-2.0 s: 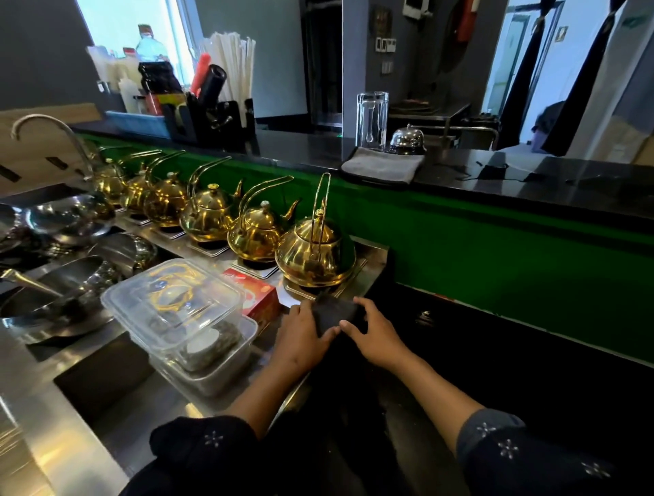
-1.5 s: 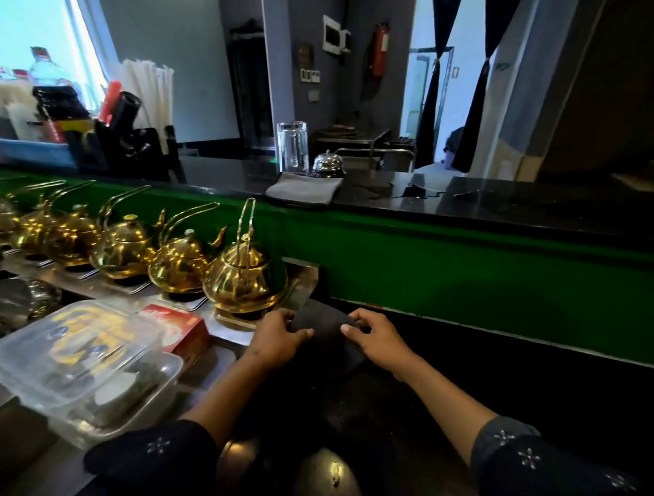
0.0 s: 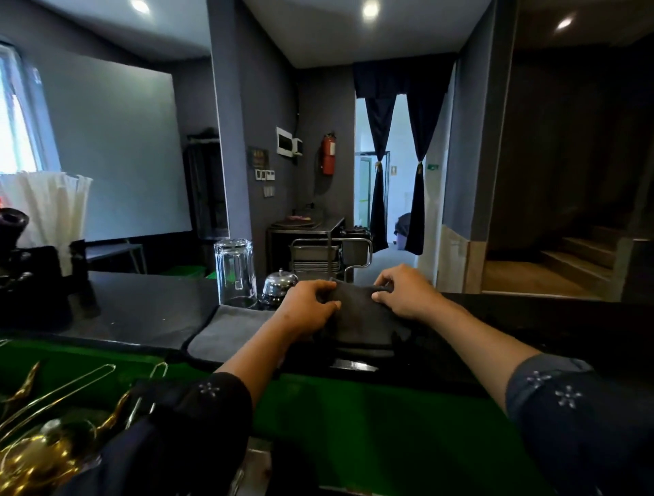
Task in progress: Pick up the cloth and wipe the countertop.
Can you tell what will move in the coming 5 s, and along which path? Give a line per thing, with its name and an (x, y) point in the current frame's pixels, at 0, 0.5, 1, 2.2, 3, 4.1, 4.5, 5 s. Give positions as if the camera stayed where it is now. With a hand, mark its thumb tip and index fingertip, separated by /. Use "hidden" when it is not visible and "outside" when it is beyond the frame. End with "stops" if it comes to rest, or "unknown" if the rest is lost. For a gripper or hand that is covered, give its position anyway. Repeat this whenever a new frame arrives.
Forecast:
dark gray folded cloth: (360, 315) (380, 319) (370, 340) (415, 325) (462, 351) (475, 335) (496, 303) (456, 340)
left hand: (336, 302)/(335, 281) (308, 314)/(310, 300) (308, 318)/(311, 303) (317, 310)/(307, 302) (348, 317)/(336, 298) (409, 335)/(400, 314) (409, 334)/(402, 312) (404, 329)/(398, 316)
right hand: (371, 295)/(372, 288) (334, 308)/(358, 290) (335, 329)/(338, 313) (377, 314)/(383, 300) (417, 337)/(417, 318) (438, 320)/(433, 305) (475, 292)/(479, 287) (421, 333)/(413, 315)

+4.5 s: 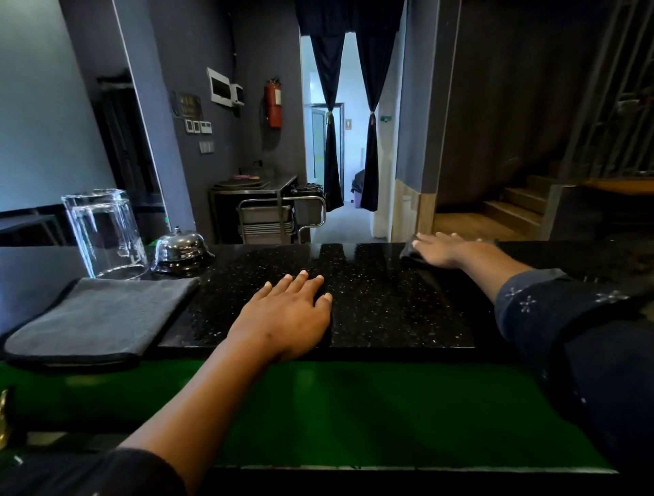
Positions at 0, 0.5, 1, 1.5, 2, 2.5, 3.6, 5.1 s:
dark gray folded cloth: (434, 251) (384, 296) (384, 294) (378, 288) (280, 296) (276, 312) (330, 302) (506, 289)
left hand: (327, 293)/(324, 268) (321, 288)/(320, 274) (321, 291)/(317, 271) (321, 283)/(314, 267) (203, 280)/(204, 268) (196, 276)/(200, 265) (199, 274)/(199, 269) (425, 289)/(406, 270)
right hand: (412, 239)/(418, 234) (342, 291)/(338, 271) (335, 289)/(336, 268) (328, 281)/(335, 261) (233, 290)/(242, 268) (227, 301)/(230, 278) (281, 297)/(284, 275) (462, 275)/(456, 258)

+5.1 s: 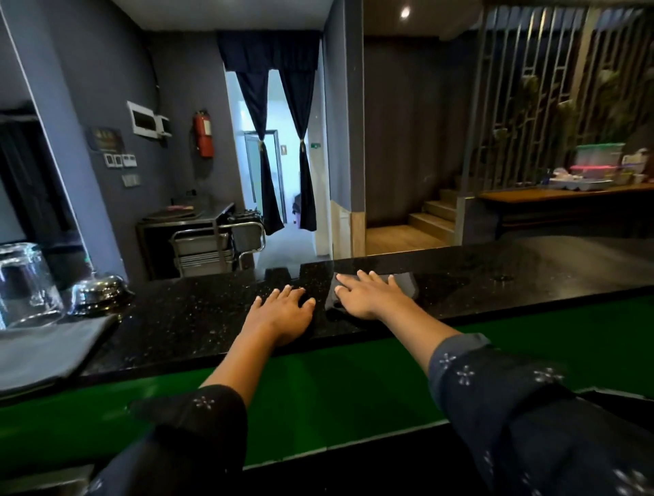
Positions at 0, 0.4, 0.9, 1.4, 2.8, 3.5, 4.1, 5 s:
dark gray folded cloth: (372, 291) (414, 305) (371, 300) (327, 271) (326, 279) (397, 312) (489, 305) (462, 296)
left hand: (311, 298)/(302, 286) (313, 299)/(303, 284) (311, 296)/(304, 283) (305, 296)/(297, 281) (300, 290)/(293, 281) (313, 294)/(298, 288) (383, 299)/(368, 281) (381, 298)/(366, 281)
right hand: (338, 284)/(339, 272) (377, 295)/(370, 281) (334, 298)/(328, 282) (303, 270)/(302, 261) (294, 282)/(292, 270) (358, 304)/(349, 287) (452, 292)/(444, 279) (428, 284)/(420, 273)

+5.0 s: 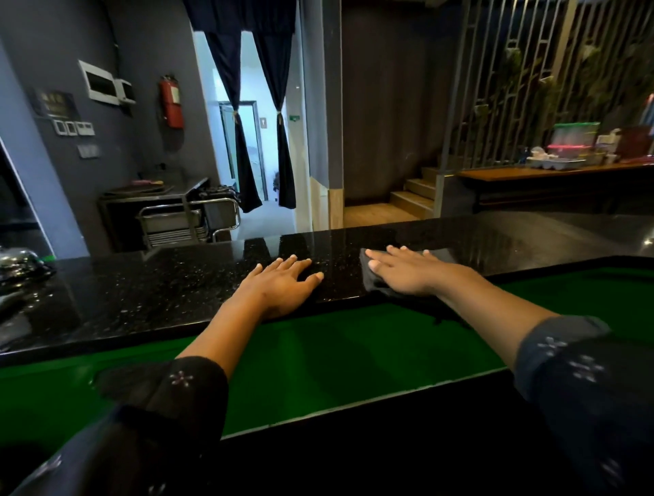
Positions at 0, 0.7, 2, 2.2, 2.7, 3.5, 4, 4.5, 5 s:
dark gray folded cloth: (407, 271) (409, 247) (407, 252) (450, 266) (406, 246) (428, 250) (509, 239) (448, 256) (402, 260)
left hand: (320, 274)/(310, 256) (353, 257)/(332, 246) (348, 257)/(331, 245) (348, 257)/(331, 246) (375, 253)/(356, 242) (386, 253)/(368, 240) (389, 251)/(367, 240) (327, 255)/(307, 247) (264, 274)/(241, 261)
right hand: (371, 258)/(368, 248) (384, 241)/(380, 233) (381, 249)/(372, 238) (428, 259)/(413, 245) (386, 244)/(376, 235) (408, 250)/(396, 241) (480, 232)/(478, 225) (421, 253)/(415, 242) (378, 259)/(369, 246)

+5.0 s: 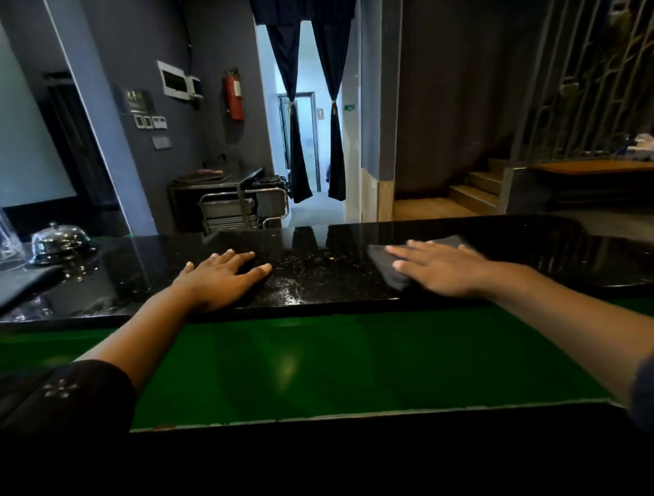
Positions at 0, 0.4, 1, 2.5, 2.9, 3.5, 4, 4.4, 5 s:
dark gray folded cloth: (424, 262) (342, 235) (375, 238) (249, 254) (352, 232) (244, 287) (229, 275) (183, 273) (251, 235)
left hand: (268, 267)/(253, 251) (257, 259)/(255, 248) (263, 250)/(255, 245) (168, 274)/(173, 256) (162, 276)/(173, 256) (167, 271)/(173, 255) (166, 270)/(169, 255) (114, 270)/(116, 257) (118, 271)/(124, 254)
right hand: (394, 259)/(388, 244) (310, 232)/(316, 222) (340, 235)/(343, 226) (213, 251)/(224, 237) (327, 227)/(340, 221) (205, 284)/(209, 265) (185, 272)/(200, 255) (136, 272)/(158, 253) (213, 233)/(234, 234)

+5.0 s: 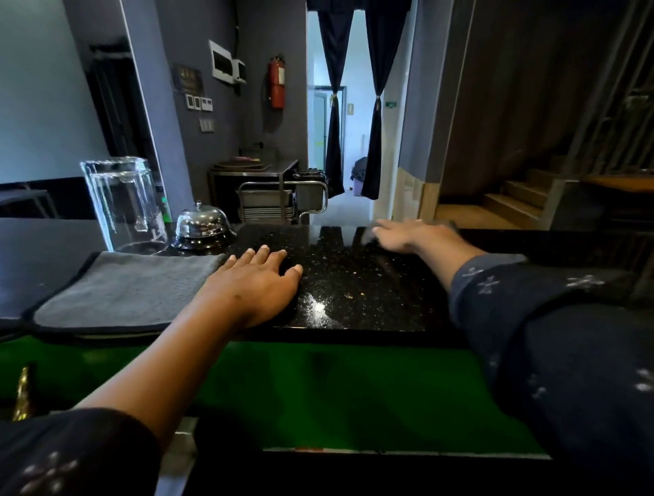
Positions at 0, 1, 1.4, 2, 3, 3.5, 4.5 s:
dark gray folded cloth: (401, 233) (360, 307) (323, 277) (304, 231) (310, 298) (372, 272) (569, 275)
left hand: (299, 266)/(284, 244) (286, 248)/(277, 232) (226, 260)/(220, 246) (219, 253)/(220, 240) (227, 262)/(220, 243) (247, 254)/(239, 222) (289, 271)/(290, 251)
right hand: (365, 227)/(369, 229) (308, 299)/(307, 270) (276, 273)/(284, 252) (269, 228)/(281, 217) (264, 293)/(262, 267) (328, 267)/(332, 247) (511, 259)/(513, 248)

